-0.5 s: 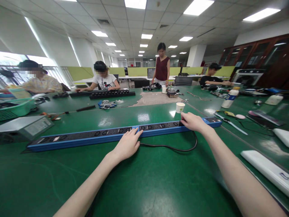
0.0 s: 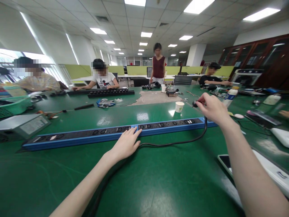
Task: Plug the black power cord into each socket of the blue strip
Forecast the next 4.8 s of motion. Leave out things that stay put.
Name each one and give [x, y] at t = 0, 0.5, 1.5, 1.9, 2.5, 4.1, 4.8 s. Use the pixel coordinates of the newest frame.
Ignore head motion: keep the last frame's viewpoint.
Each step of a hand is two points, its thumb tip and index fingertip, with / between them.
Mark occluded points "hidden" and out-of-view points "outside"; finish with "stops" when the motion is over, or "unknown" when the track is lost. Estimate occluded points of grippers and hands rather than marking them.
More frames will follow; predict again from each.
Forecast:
black power cord with plug: [174, 144] [166, 148] [169, 149] [171, 150] [170, 148] [172, 149] hidden
right hand: [198, 103]/[201, 103] [201, 116]/[203, 116] [207, 108]/[210, 107] [214, 112]/[216, 109] [207, 117]/[208, 116] [207, 118]/[205, 117] unknown

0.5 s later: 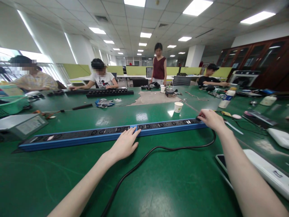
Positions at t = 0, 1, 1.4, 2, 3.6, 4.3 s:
right hand: [199, 117]/[201, 116] [205, 108]/[208, 107] [212, 112]/[214, 110] [205, 117]/[206, 116] [205, 119]/[204, 117] unknown

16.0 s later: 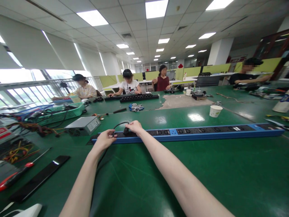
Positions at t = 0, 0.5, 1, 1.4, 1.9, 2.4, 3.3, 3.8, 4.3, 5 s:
black power cord with plug: [112, 133] [115, 130] [118, 133] [119, 133] [119, 133] [120, 133] [132, 127] [136, 129] [107, 169] [147, 124]
left hand: [117, 139]/[116, 131] [119, 139]/[120, 134] [118, 141]/[116, 132] [120, 141]/[119, 132] [122, 141]/[123, 134] [117, 143]/[124, 134] [130, 137]/[135, 133] [133, 138]/[138, 134] [147, 134]/[153, 122] [148, 127]/[149, 119]
right hand: [125, 125]/[128, 127] [124, 127]/[129, 130] [128, 120]/[130, 126] [130, 125]/[134, 130] [130, 126]/[134, 130] [130, 125]/[134, 130] [146, 121]/[149, 125] [150, 123]/[155, 129] [151, 126]/[153, 131] [156, 119]/[156, 121]

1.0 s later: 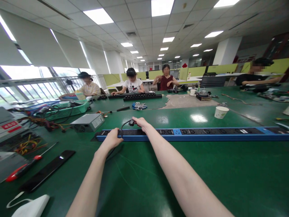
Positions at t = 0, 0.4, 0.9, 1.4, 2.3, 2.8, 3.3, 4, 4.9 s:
black power cord with plug: [121, 131] [123, 131] [123, 131] [124, 130] [136, 125] [139, 127] [112, 166] [152, 123] [149, 164]
left hand: [122, 139]/[120, 130] [124, 139]/[123, 130] [126, 139]/[126, 132] [121, 140]/[127, 132] [134, 135]/[138, 131] [137, 136]/[142, 133] [152, 133]/[158, 121] [153, 125]/[154, 118] [169, 145]/[158, 139]
right hand: [132, 119]/[133, 124] [134, 123]/[138, 128] [134, 124]/[138, 129] [134, 124]/[138, 128] [150, 120]/[153, 125] [154, 122]/[159, 128] [156, 125]/[158, 130] [161, 118]/[160, 120] [159, 128]/[160, 127]

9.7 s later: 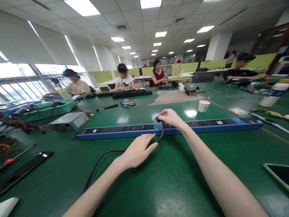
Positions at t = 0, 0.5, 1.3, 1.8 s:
black power cord with plug: [123, 151] [148, 151] [148, 156] [148, 153]
left hand: [156, 145]/[158, 136] [148, 143]/[150, 131] stops
right hand: [158, 118]/[160, 117] [160, 123]/[161, 121] [158, 124]/[158, 122] [158, 119]/[160, 118]

